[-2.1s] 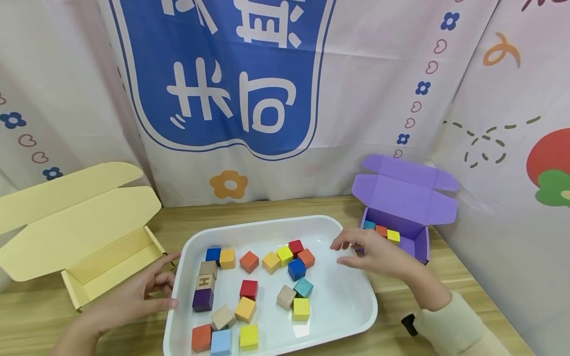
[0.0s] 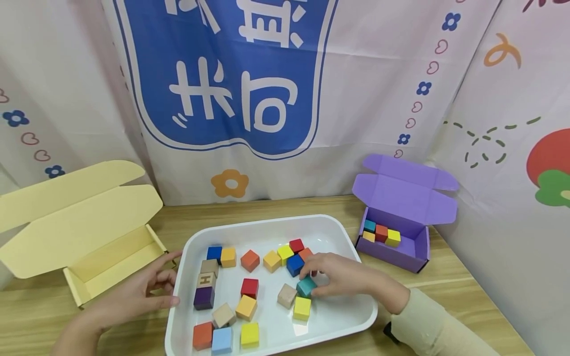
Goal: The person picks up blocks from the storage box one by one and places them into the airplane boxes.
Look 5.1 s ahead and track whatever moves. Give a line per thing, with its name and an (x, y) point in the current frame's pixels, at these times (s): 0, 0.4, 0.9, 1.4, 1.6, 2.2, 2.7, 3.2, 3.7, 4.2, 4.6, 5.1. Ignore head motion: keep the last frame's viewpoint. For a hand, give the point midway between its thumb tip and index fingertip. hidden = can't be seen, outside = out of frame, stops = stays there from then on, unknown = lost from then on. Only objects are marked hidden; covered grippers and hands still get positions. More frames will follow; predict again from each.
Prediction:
teal wooden cube: (306, 287) (309, 285) (313, 279) (325, 265) (335, 257) (365, 234) (384, 229) (387, 232) (386, 236) (382, 239) stops
right hand: (297, 288) (299, 284) (303, 279) (317, 264) (328, 256) (360, 235) (378, 229) (381, 232) (378, 236) (374, 240) (373, 239) (374, 234)

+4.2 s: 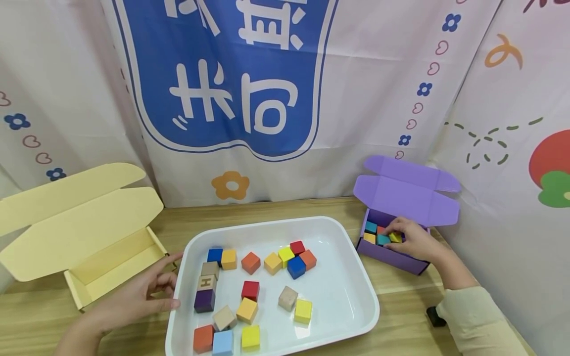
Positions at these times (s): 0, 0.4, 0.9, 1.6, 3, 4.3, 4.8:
right hand: (375, 242) (374, 241) (375, 235) (355, 234) (297, 304) (294, 312) (296, 308)

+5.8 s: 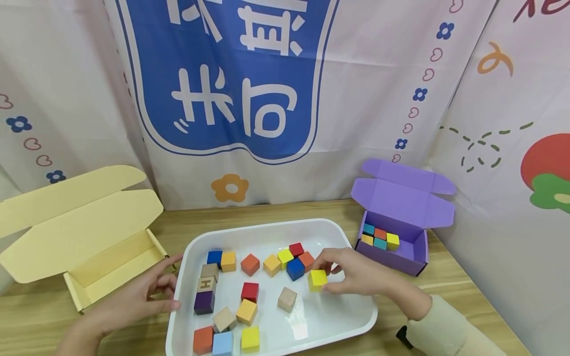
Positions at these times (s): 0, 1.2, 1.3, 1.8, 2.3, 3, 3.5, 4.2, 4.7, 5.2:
yellow wooden cube: (318, 280) (362, 242) (367, 240) (388, 235) (393, 240) (394, 244) (397, 246) (395, 249) stops
right hand: (307, 280) (355, 244) (360, 242) (381, 235) (387, 241) (387, 245) (389, 247) (384, 245) (380, 237) (354, 235)

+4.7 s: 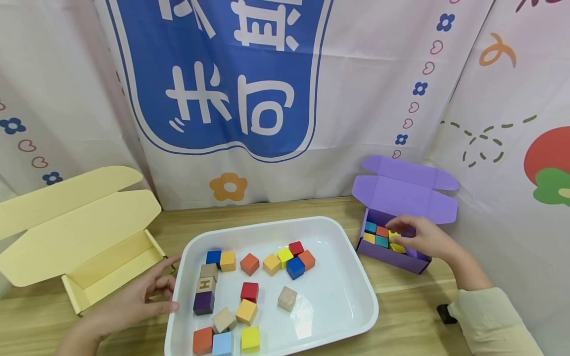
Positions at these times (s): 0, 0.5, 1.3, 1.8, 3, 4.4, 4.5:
orange wooden cube: (307, 259) (307, 259) (307, 259) (307, 259) (308, 268) (328, 249) (334, 244)
right hand: (380, 234) (353, 233) (304, 257) (300, 261) (301, 268) (322, 249) (329, 243)

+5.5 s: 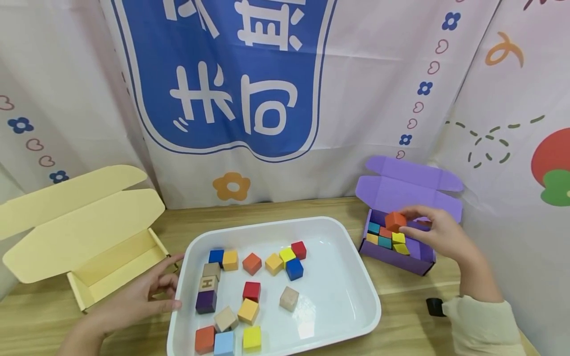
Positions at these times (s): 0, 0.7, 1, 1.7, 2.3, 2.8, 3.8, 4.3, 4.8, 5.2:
orange wooden cube: (395, 222) (413, 228) (417, 231) (413, 239) (414, 245) stops
right hand: (390, 223) (407, 228) (409, 231) (405, 240) (401, 241) (406, 232) (342, 228) (301, 245) (289, 249) (288, 253)

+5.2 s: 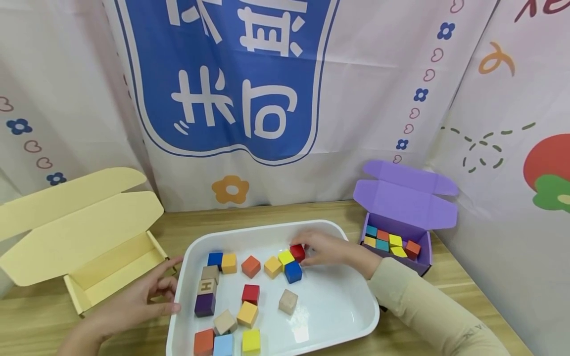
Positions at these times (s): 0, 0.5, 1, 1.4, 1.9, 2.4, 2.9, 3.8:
red wooden cube: (297, 253) (300, 255) (312, 247) (340, 234) (379, 224) (412, 236) (416, 247) (413, 249)
right hand: (287, 255) (290, 257) (301, 249) (329, 234) (370, 225) (400, 236) (404, 248) (401, 251)

